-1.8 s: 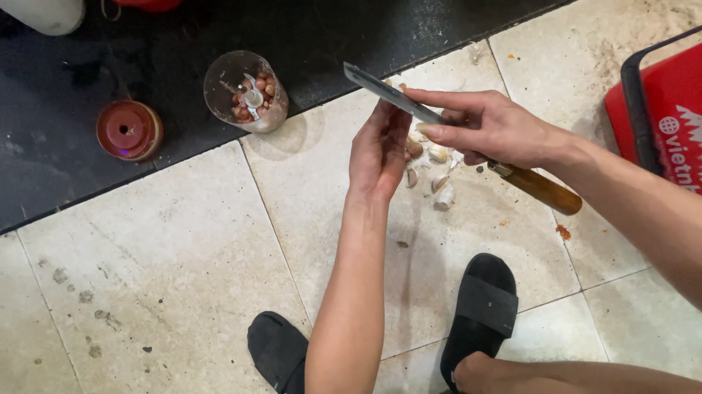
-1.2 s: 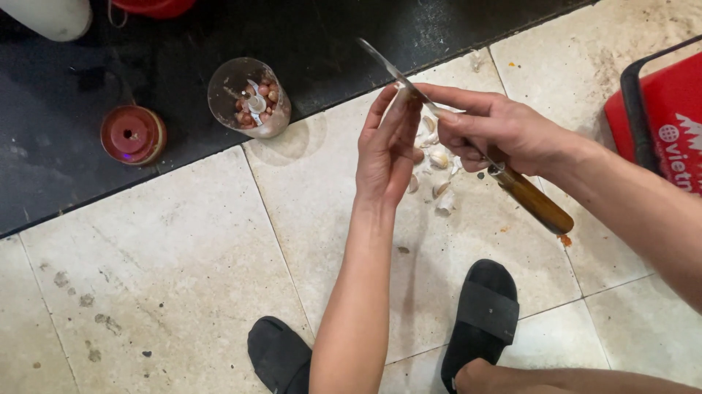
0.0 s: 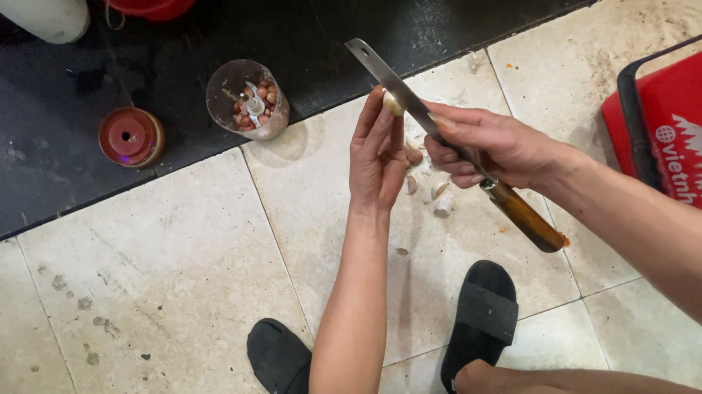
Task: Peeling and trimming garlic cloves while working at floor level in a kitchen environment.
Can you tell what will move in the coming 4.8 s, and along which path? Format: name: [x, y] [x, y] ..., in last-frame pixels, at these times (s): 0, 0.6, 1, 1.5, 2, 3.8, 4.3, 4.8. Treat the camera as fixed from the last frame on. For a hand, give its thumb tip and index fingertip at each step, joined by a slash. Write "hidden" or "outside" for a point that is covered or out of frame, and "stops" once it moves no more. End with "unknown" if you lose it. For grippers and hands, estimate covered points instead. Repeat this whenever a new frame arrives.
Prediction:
cleaver with wooden handle: [455, 146] [458, 142] [468, 140] [464, 144] [464, 145] hidden hidden [504, 142]
small garlic clove: [393, 103] [396, 100] [396, 104] [399, 107] [399, 108] hidden hidden [241, 124]
left hand: [387, 117]/[380, 92] [387, 116]/[381, 90] [393, 116]/[384, 89] [403, 123]/[395, 103] [399, 122]/[392, 100] unknown
right hand: [441, 124]/[402, 100] [447, 123]/[410, 97] [452, 115]/[414, 90] [449, 117]/[412, 104] [453, 111]/[422, 128] unknown

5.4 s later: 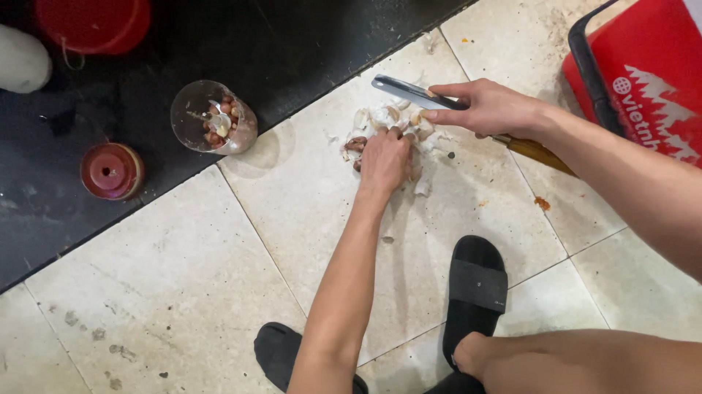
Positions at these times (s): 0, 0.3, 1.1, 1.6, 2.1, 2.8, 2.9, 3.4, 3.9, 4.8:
cleaver with wooden handle: [474, 124] [466, 144] [448, 150] [452, 152] [448, 150] [446, 145] [445, 145] [449, 150] [425, 149] [428, 133]
garlic clove: hidden [403, 124] [402, 126] [399, 127] [401, 130] [390, 119] [390, 119] [378, 125] [381, 120] [386, 109]
left hand: [405, 154]/[411, 140] [400, 121]/[403, 116] [381, 126]/[395, 121] [399, 133]/[403, 125] [405, 136]/[398, 125] [381, 125]/[393, 125] [382, 126]/[396, 125] [374, 134]/[377, 118] [370, 127]/[373, 113] [376, 125]/[378, 113]
right hand: [428, 122]/[431, 86] [424, 132]/[420, 103] [415, 133]/[398, 109] [423, 127]/[399, 112] [421, 128]/[399, 113] [418, 116]/[397, 102] [418, 118]/[397, 103] [416, 123]/[409, 104] [396, 148]/[378, 99] [404, 143]/[381, 98]

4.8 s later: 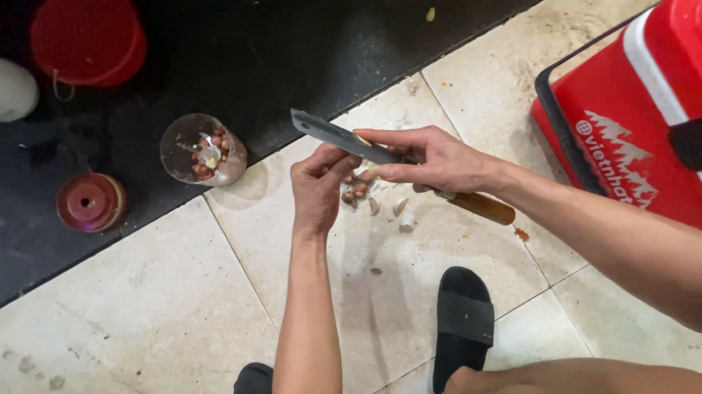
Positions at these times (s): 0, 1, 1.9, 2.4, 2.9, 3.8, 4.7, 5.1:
cleaver with wooden handle: [404, 166] [398, 167] [400, 162] [392, 167] [394, 170] [398, 164] [395, 171] [388, 170]
garlic clove: [363, 143] [361, 139] hidden hidden hidden [347, 130] hidden hidden
left hand: [354, 159]/[356, 147] [346, 154]/[350, 143] [335, 149]/[336, 136] [339, 152]/[341, 141] [339, 154]/[341, 146] [333, 142]/[340, 125] [328, 144]/[330, 127] [330, 143]/[331, 126]
right hand: [381, 177]/[357, 134] [378, 182]/[354, 126] [377, 180]/[365, 101] [368, 186]/[349, 126] [373, 187]/[351, 128] [386, 159]/[352, 131] [376, 182]/[348, 128] [371, 187]/[345, 129]

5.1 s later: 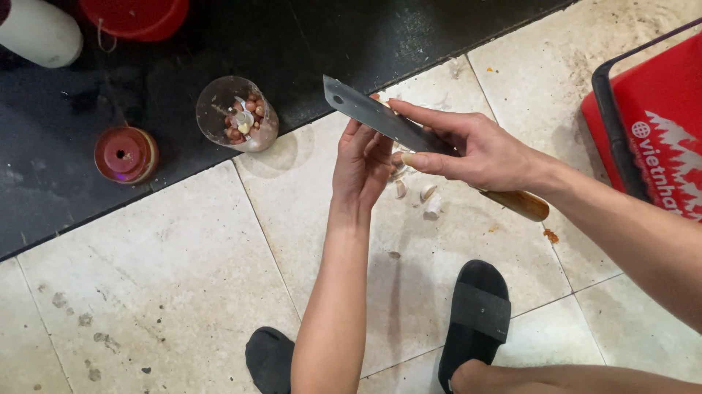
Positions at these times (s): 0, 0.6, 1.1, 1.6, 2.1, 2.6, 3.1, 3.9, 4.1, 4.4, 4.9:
cleaver with wooden handle: [434, 151] [444, 134] [436, 148] [438, 148] [441, 150] [456, 142] [446, 144] [446, 135] [448, 132] [453, 128] [505, 162]
garlic clove: hidden [384, 114] [381, 101] [387, 102] [384, 107] [395, 110] [396, 108] [383, 108] [373, 108] [384, 107] [331, 119]
left hand: [373, 117]/[375, 99] [374, 118]/[377, 96] [370, 120]/[370, 92] [369, 118]/[375, 97] [370, 117]/[380, 98] [390, 124]/[391, 95] [396, 123]/[393, 107] [371, 120]/[369, 105] [364, 117]/[360, 98] [372, 109]/[379, 86] [249, 78]/[268, 84]
right hand: [414, 166]/[394, 103] [432, 134]/[402, 87] [411, 168]/[392, 98] [411, 171]/[394, 102] [425, 162]/[396, 113] [433, 134]/[408, 89] [432, 137]/[402, 96] [458, 114]/[415, 128] [463, 109]/[423, 125] [460, 107]/[413, 111] [459, 131]/[449, 112]

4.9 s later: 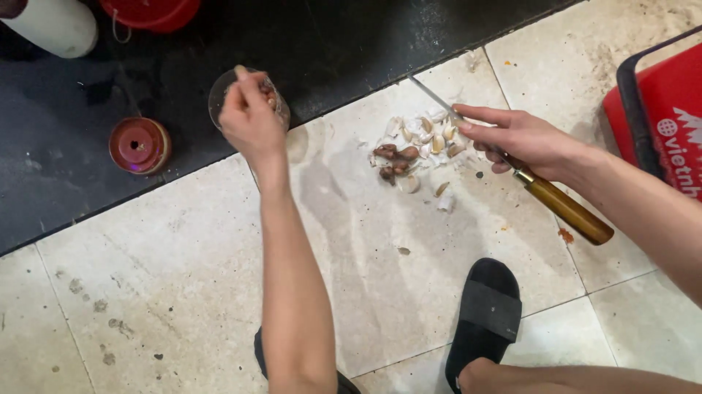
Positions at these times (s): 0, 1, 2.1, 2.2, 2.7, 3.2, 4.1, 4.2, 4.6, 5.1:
cleaver with wooden handle: [507, 160] [491, 156] [457, 136] [458, 132] [469, 117] [485, 159] [448, 157] [449, 157] [448, 153] [463, 141]
garlic clove: [335, 114] [247, 134] stops
plump garlic clove: hidden [418, 115] [421, 102] [412, 106] [407, 140] [387, 118] [391, 109] [391, 107] [392, 103] [397, 109]
left hand: [254, 72]/[273, 79] [419, 127]/[417, 118] [401, 117]/[413, 105] [398, 111]/[413, 100] [392, 125]/[410, 94] [374, 117]/[381, 103] [381, 114]/[389, 86] [381, 115]/[389, 86] [381, 117]/[386, 86] [396, 120]/[391, 90]
right hand: [461, 129]/[452, 109] [456, 140]/[446, 95] [443, 145]/[424, 93] [451, 134]/[422, 95] [481, 102]/[435, 108] [446, 141]/[448, 115] [424, 155]/[400, 112] [425, 154]/[399, 113] [426, 147]/[401, 108] [446, 122]/[415, 92]

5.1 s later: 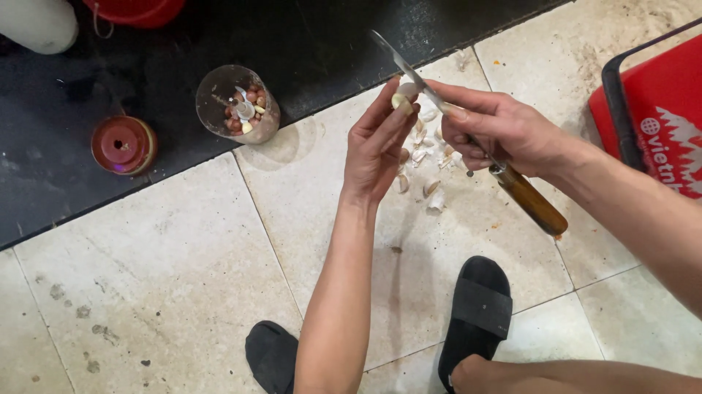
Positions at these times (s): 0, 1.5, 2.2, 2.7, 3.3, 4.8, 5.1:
cleaver with wooden handle: [469, 136] [473, 132] [468, 148] [494, 143] hidden [540, 161] [534, 156]
plump garlic clove: [401, 102] [402, 106] [407, 99] [426, 98] hidden [287, 93] [267, 126]
left hand: [400, 112]/[395, 81] [393, 121]/[397, 91] [396, 117]/[396, 88] [418, 115]/[420, 93] [418, 104]/[421, 81] [294, 96]/[288, 91] [374, 115]/[372, 108]
right hand: [452, 115]/[420, 84] [468, 113]/[424, 101] [454, 127]/[416, 93] [473, 124]/[444, 114] [467, 99]/[454, 80] [500, 120]/[480, 102] [493, 113]/[478, 112]

